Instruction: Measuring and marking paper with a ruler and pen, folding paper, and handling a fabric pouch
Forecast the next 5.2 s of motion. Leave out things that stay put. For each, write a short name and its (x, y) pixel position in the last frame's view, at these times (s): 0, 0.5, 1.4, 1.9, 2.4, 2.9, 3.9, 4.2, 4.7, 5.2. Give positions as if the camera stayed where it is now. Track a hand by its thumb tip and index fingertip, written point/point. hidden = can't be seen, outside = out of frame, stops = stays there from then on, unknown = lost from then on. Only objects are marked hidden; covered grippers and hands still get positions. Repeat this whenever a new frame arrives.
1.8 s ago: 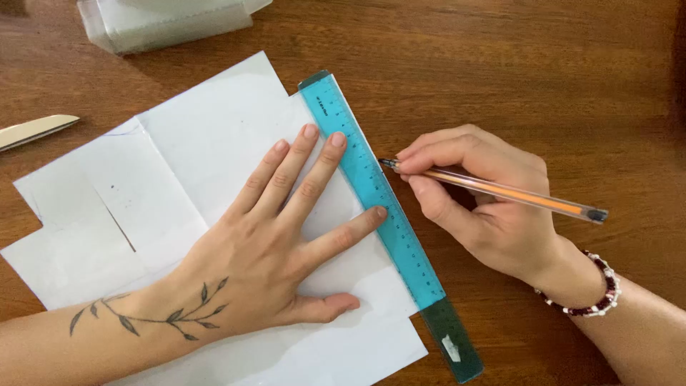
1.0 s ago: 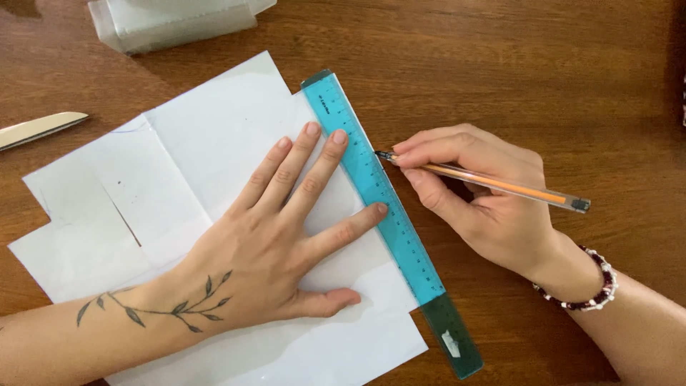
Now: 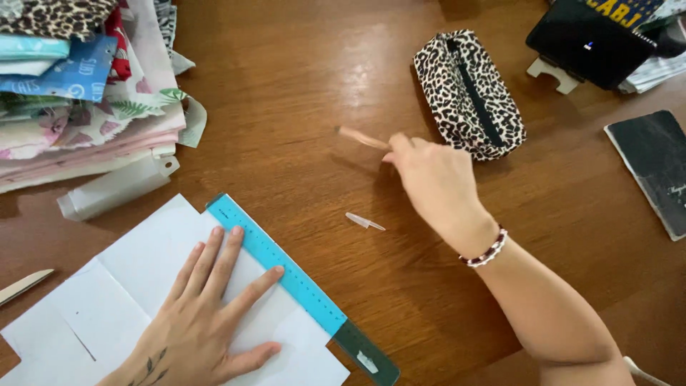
blue transparent ruler: (297, 283) (299, 288) (276, 350) (276, 350) (276, 350) (276, 350) (323, 287) (332, 272) (319, 270) (338, 223)
leopard-print fabric pouch: (468, 94) (465, 93) (254, 257) (255, 233) (259, 234) (241, 241) (200, 244) (184, 252) (172, 248) (163, 255)
white paper pattern with notched corners: (171, 327) (176, 334) outside stops
left hand: (281, 348)/(280, 268) (279, 346)/(279, 271) (346, 371)/(306, 294) (258, 316)/(251, 287) (256, 303)/(257, 293) (251, 312)/(262, 300) (192, 234)/(193, 229) (191, 249)/(183, 239) (194, 252)/(184, 232) (187, 261)/(185, 243)
right hand: (385, 156)/(404, 158) (468, 153)/(480, 114) (351, 278)/(351, 281) (323, 288)/(334, 276) (316, 301)/(317, 271) (319, 296)/(322, 277) (315, 298)/(310, 262) (333, 276)/(332, 262) (385, 250)/(402, 231) (392, 210)/(414, 203)

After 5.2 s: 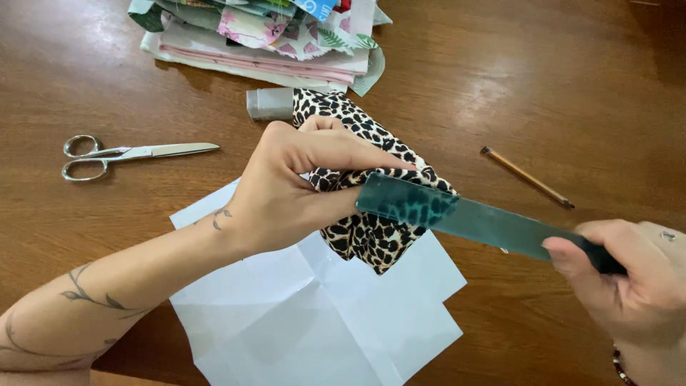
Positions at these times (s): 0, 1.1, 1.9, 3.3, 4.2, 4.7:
blue transparent ruler: (493, 225) (487, 226) outside (450, 237) (389, 267) (394, 256)
leopard-print fabric pouch: (367, 177) (368, 174) (549, 83) (504, 117) stops
white paper pattern with notched corners: (316, 279) (316, 279) (316, 279) (282, 272) (285, 262) (286, 247)
left hand: (394, 191)/(402, 175) (394, 193)/(399, 176) (564, 115)/(551, 123) (352, 298)/(364, 237) (399, 278)/(382, 195) (395, 283)/(389, 191)
right hand: (554, 239)/(577, 244) (550, 241)/(568, 246) outside/(659, 203) (448, 248)/(455, 224) (400, 320)/(397, 253) (414, 328)/(405, 254)

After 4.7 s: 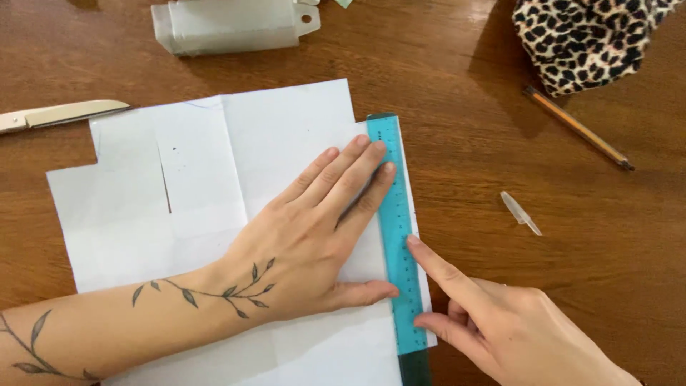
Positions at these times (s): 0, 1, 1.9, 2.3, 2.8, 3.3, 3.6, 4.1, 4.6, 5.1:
blue transparent ruler: (401, 257) (407, 252) (412, 251) (411, 252) (413, 250) (413, 251) (414, 252) (415, 256) stops
clear plastic pen cap: (520, 212) (523, 206) (458, 199) (440, 194) (453, 221) (454, 221) (454, 220) (456, 218) (477, 186) (472, 188)
left hand: (401, 294)/(394, 168) (394, 265)/(398, 168) (402, 268)/(402, 171) stops
right hand: (422, 332)/(413, 243) (515, 220)/(519, 191) (460, 210)/(462, 194) (446, 204)/(446, 190) (449, 224)/(451, 223) (448, 224)/(450, 223) (448, 224)/(450, 223) (452, 224)/(453, 222) (469, 186)/(476, 188) (467, 189)/(468, 180)

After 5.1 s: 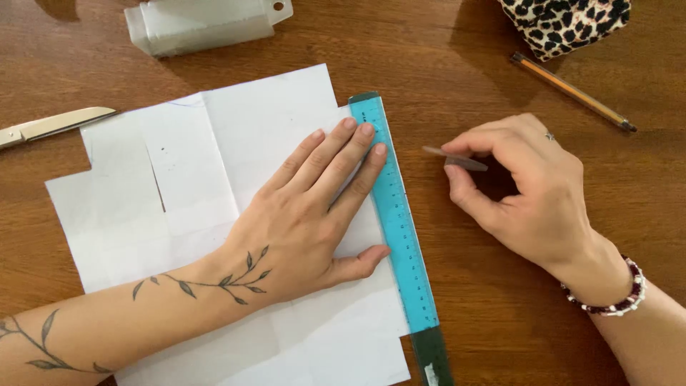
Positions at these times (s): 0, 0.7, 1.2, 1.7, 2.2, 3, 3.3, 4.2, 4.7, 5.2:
clear plastic pen cap: (457, 160) (442, 189) (448, 212) (447, 203) (444, 196) (438, 179) (436, 179) (437, 176) stops
right hand: (453, 162)/(452, 152) (432, 191)/(429, 187) (437, 213)/(434, 212) (435, 206)/(436, 202) (434, 197)/(433, 194) (433, 184)/(428, 173) (430, 182)/(425, 172) (430, 178)/(423, 169) stops

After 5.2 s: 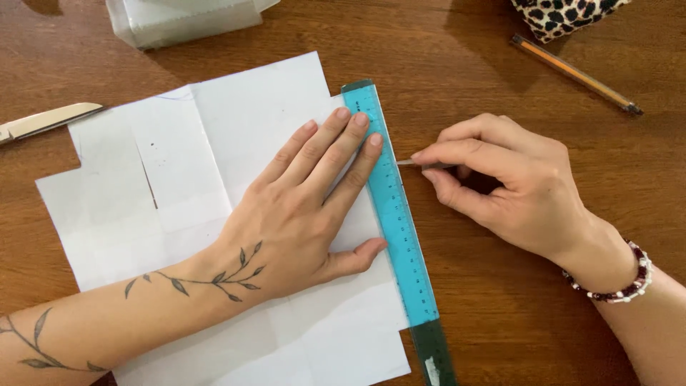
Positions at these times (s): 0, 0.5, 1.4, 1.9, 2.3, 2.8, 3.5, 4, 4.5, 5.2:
blue transparent ruler: (399, 228) (399, 228) (399, 228) (402, 227) (424, 242) (483, 341) outside stops
leopard-print fabric pouch: (568, 13) (568, 13) (568, 13) (568, 13) (568, 13) (568, 13) outside hidden hidden (601, 322)
white paper pattern with notched corners: (239, 232) (239, 231) (241, 231) (242, 230) (237, 247) (212, 378) outside stops
clear plastic pen cap: (431, 164) (431, 163) (420, 163) (419, 161) (431, 141) (445, 128) (454, 126) stops
left hand: (388, 241)/(380, 140) (389, 240)/(381, 138) (389, 240)/(381, 138) (389, 241)/(381, 138) (383, 242)/(379, 137) (372, 236)/(385, 146) outside unknown
right hand: (427, 164)/(417, 157) (429, 163)/(419, 154) (430, 163)/(414, 154) (431, 163)/(414, 154) (443, 144)/(430, 135) (498, 131)/(503, 116) (659, 52)/outside unknown

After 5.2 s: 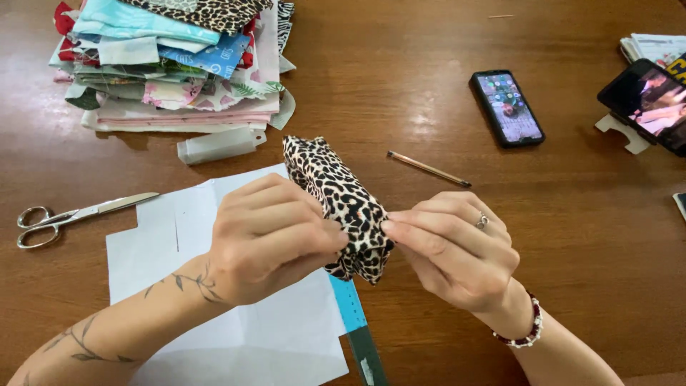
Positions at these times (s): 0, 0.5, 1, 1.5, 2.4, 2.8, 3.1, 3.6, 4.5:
blue transparent ruler: (345, 295) (345, 295) (345, 295) (376, 264) (414, 228) (383, 208) (364, 199) (362, 200) (359, 204)
leopard-print fabric pouch: (341, 206) (319, 208) (303, 199) (287, 185) (280, 181) (280, 182) (281, 178) (285, 182) (284, 184)
left hand: (339, 251)/(334, 247) (330, 252)/(331, 245) (329, 241)/(340, 231) (309, 208)/(311, 204) (298, 194)/(309, 188) (281, 185)/(315, 183) (308, 219)/(319, 178) (305, 216)/(324, 185) (306, 221)/(322, 189)
right hand: (400, 226)/(388, 226) (368, 248)/(371, 241) (359, 240)/(356, 233) (351, 267)/(365, 228) (465, 209)/(464, 190) (417, 205)/(427, 197) (421, 204)/(436, 193) (423, 203)/(435, 193) (424, 207)/(427, 197)

